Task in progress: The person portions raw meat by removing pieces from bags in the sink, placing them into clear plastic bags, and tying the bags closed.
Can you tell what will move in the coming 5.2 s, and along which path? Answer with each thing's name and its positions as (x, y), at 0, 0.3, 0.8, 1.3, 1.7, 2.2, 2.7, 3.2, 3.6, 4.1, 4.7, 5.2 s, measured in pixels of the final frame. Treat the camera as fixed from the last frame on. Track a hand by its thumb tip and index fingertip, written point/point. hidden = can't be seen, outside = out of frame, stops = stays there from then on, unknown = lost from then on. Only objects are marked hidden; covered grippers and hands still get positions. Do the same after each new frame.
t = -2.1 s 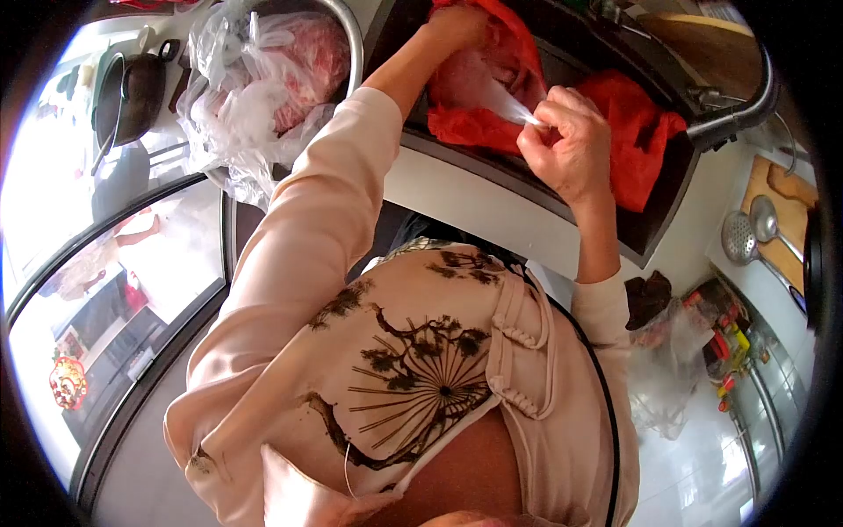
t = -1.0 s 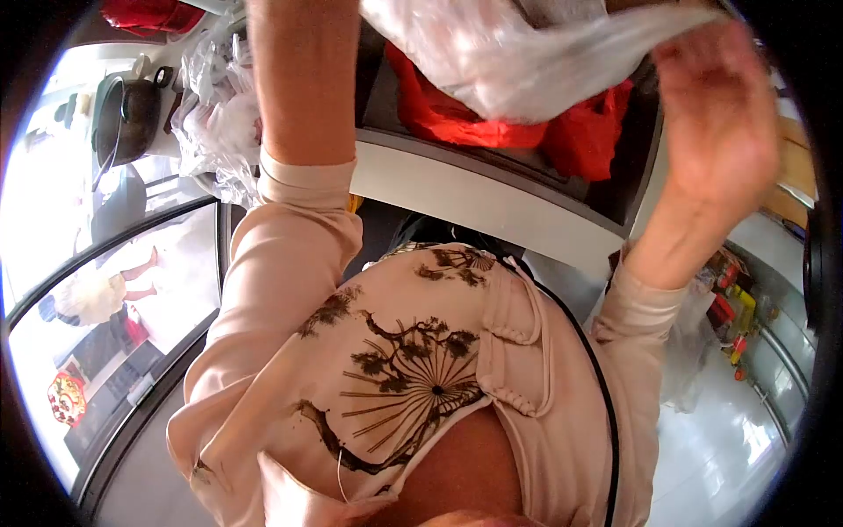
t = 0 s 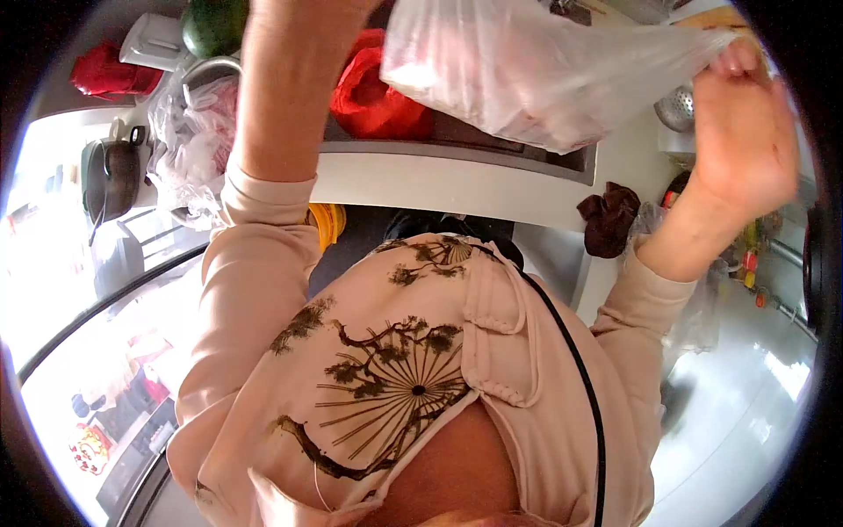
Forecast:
printed white plastic bag of meat: (527, 76) (536, 108) (528, 131) (544, 124) (516, 122) (534, 104) stops
red plastic shopping bag: (371, 95) (371, 95) (371, 95) (371, 95) (371, 95) (377, 81) (358, 79) (355, 82) (377, 90) (379, 101) (383, 100) (412, 109)
translucent bag of pink meat: hidden hidden hidden hidden hidden hidden (339, 69) (339, 69) (390, 93) (394, 99) (388, 105) (358, 70)
right hand: (771, 102)/(744, 65) (674, 85)/(664, 98) (591, 112)/(597, 141) (607, 99)/(612, 126) (579, 105)/(589, 113) (432, 115)/(424, 79) (417, 109)/(412, 110) (411, 92)/(411, 93) (421, 92)/(420, 96) (425, 94)/(423, 97) (426, 97)/(424, 100) (435, 99)/(423, 93)

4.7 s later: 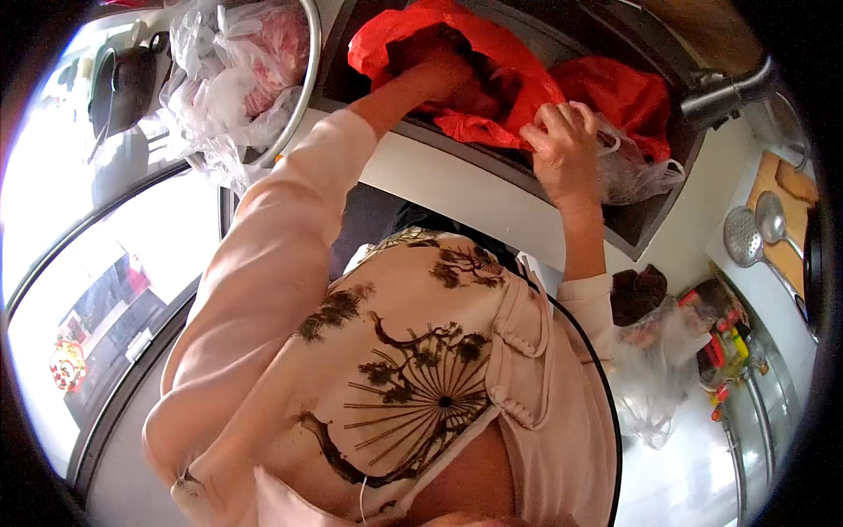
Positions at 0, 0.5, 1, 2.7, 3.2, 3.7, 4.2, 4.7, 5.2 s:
red plastic shopping bag: (464, 72) (496, 100) (498, 79) (498, 79) (498, 79) (498, 79) (498, 79) (452, 57) (445, 16)
translucent bag of pink meat: (472, 87) (470, 64) (495, 59) (651, 227) (643, 225) (635, 224) (647, 225) (587, 138) (507, 103)
white plastic bag with loop handles: hidden hidden hidden (392, 82) (384, 55) (377, 33) (429, 54) (399, 54) outside
left hand: (478, 91)/(465, 79) (445, 70)/(446, 34) (496, 31)/(499, 7) outside unknown
right hand: (537, 133)/(532, 134) (546, 139)/(535, 125) (535, 124)/(558, 90) (735, 280)/(746, 250) unknown

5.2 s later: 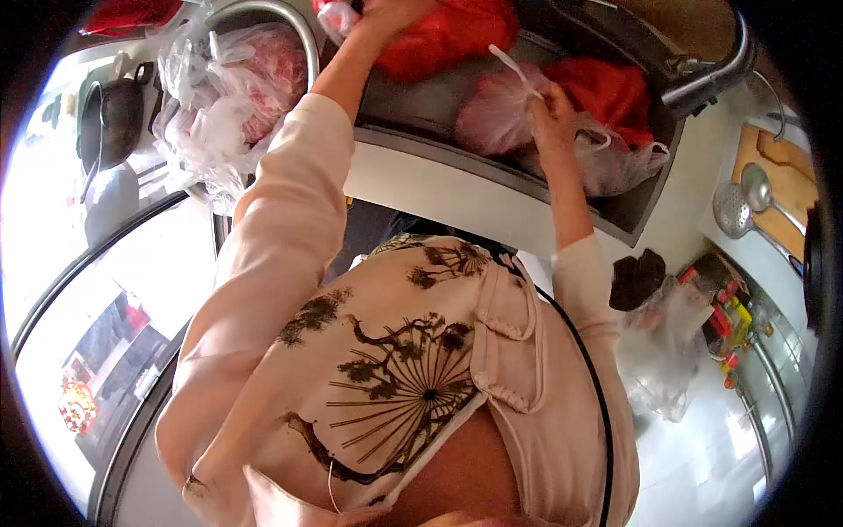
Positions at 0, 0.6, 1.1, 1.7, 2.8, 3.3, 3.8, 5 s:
translucent bag of pink meat: (501, 112) (496, 115) (500, 119) (511, 120) (490, 119) (493, 118) (482, 120) (483, 123)
white plastic bag with loop handles: (339, 20) (414, 75) stops
left hand: outside (495, 99)/(500, 92) (499, 97)/(503, 90) (496, 114)/(493, 107) (496, 95)/(500, 91) (485, 96)/(481, 85) (494, 88)/(500, 86) (400, 135)/(416, 127)
right hand: (531, 99)/(535, 103) (513, 108)/(515, 101) (500, 113)/(503, 101) (507, 114)/(503, 99) (529, 95)/(520, 91) (531, 112)/(537, 105) (500, 117)/(500, 96) (580, 102)/(571, 98)

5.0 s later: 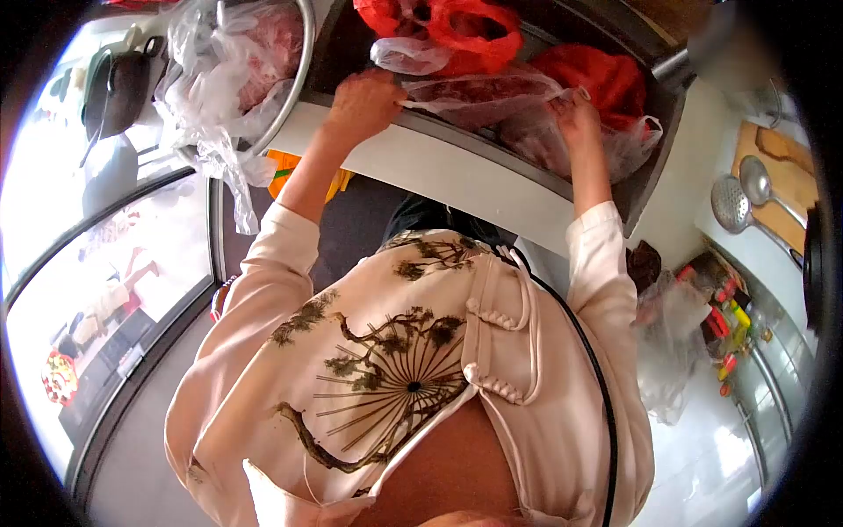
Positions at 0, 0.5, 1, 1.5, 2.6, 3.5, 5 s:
clear plastic bag: (213, 132) (207, 130) (229, 127) (203, 83) (482, 282) (443, 224) (521, 200)
left hand: (389, 104)/(406, 98) (214, 148)/(180, 141) (173, 144)/(167, 134) (138, 136)/(153, 137) (484, 313)/(493, 299) (298, 149)/(301, 157) (447, 193)/(473, 167)
right hand: (574, 86)/(566, 83) (575, 83)/(586, 74) (334, 85)/(333, 58) (157, 163)/(203, 58) (509, 319)/(504, 316) (577, 312)/(565, 313) (575, 298)/(590, 281)

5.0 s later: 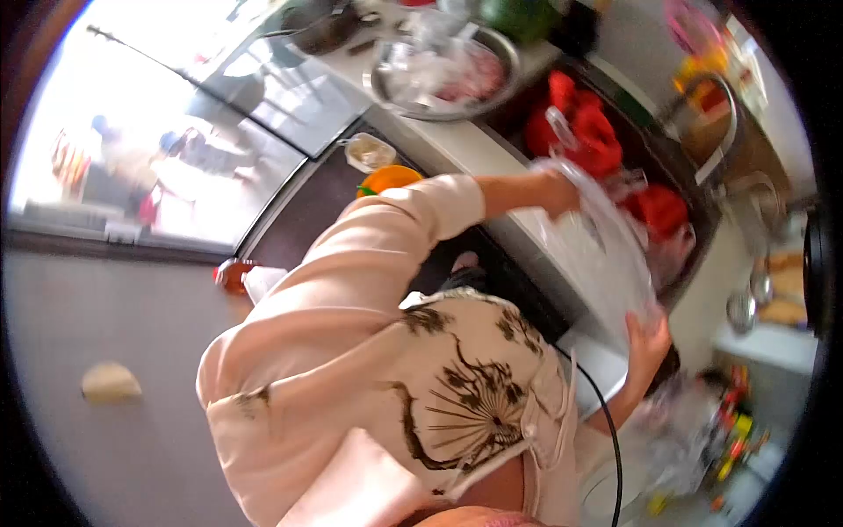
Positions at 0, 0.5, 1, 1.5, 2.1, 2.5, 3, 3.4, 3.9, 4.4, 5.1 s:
translucent bag of pink meat: (622, 191) (608, 188) (596, 186) (600, 199) (594, 199) (595, 199) (596, 200) (593, 200) (604, 192) (629, 195) (629, 195)
clear plastic bag: (599, 250) (651, 276) (668, 256) (677, 240) (668, 232) (667, 231) (667, 224) (668, 226) (676, 237) stops
piece of raw meat: hidden hidden hidden hidden hidden hidden hidden hidden (601, 192) (611, 174) (683, 223)
left hand: (553, 221)/(575, 214) (604, 173)/(609, 173) (608, 218)/(607, 221) (604, 204)/(604, 199) (599, 206)/(606, 204) (599, 211)/(606, 207) (602, 215)/(608, 211) (602, 203)/(607, 198) (601, 193)/(604, 186) (610, 176)/(613, 168) (685, 222)/(691, 211)
right hand: (637, 312)/(647, 305) (706, 336)/(698, 333) (712, 332)/(704, 326) (713, 302)/(704, 294) (706, 294)/(696, 283) (705, 287)/(693, 282) (708, 275)/(697, 271) (707, 280)/(696, 270) (716, 287)/(708, 275) (717, 281)/(710, 267) (711, 263)/(706, 255)

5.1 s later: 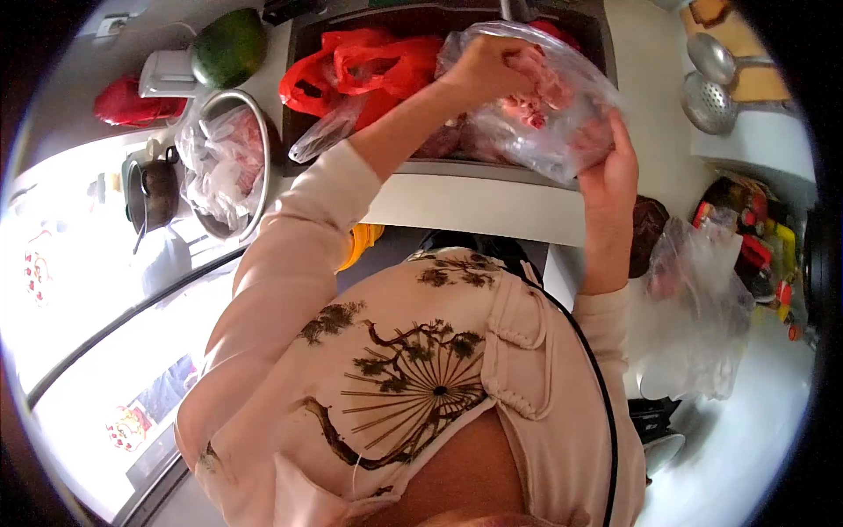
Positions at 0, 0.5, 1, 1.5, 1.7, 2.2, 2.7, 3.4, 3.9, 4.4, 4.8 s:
translucent bag of pink meat: (441, 138) (441, 138) (438, 120) (437, 123) (438, 122) (435, 121) (419, 114) (430, 111) (439, 107) (421, 110) (428, 58)
clear plastic bag: (540, 105) (553, 114) (559, 115) (634, 166) (639, 158) (557, 101) (555, 128) (557, 128) (560, 127) (559, 134) (548, 139)
piece of raw meat: (533, 87) (533, 102) (533, 107) (580, 135) (586, 134) (506, 86) (513, 109) (520, 105) (525, 102) (525, 110) (522, 119)
left hand: (533, 86)/(535, 58) (499, 73)/(507, 70) (444, 105)/(453, 99) (440, 108)/(444, 104) (443, 119)/(445, 113) (439, 125)/(440, 120) (395, 129)/(389, 126) (456, 113)/(464, 99) (457, 92)/(455, 65) (392, 99)/(393, 100) (414, 26)/(428, 25)
right hand: (611, 112)/(598, 103) (626, 126)/(607, 108) (648, 111)/(614, 77) (745, 193)/(739, 150) (750, 181)/(732, 140) (671, 110)/(641, 72) (647, 147)/(628, 117) (646, 151)/(633, 129) (635, 157)/(619, 139) (634, 169)/(619, 149) (630, 170)/(613, 153)

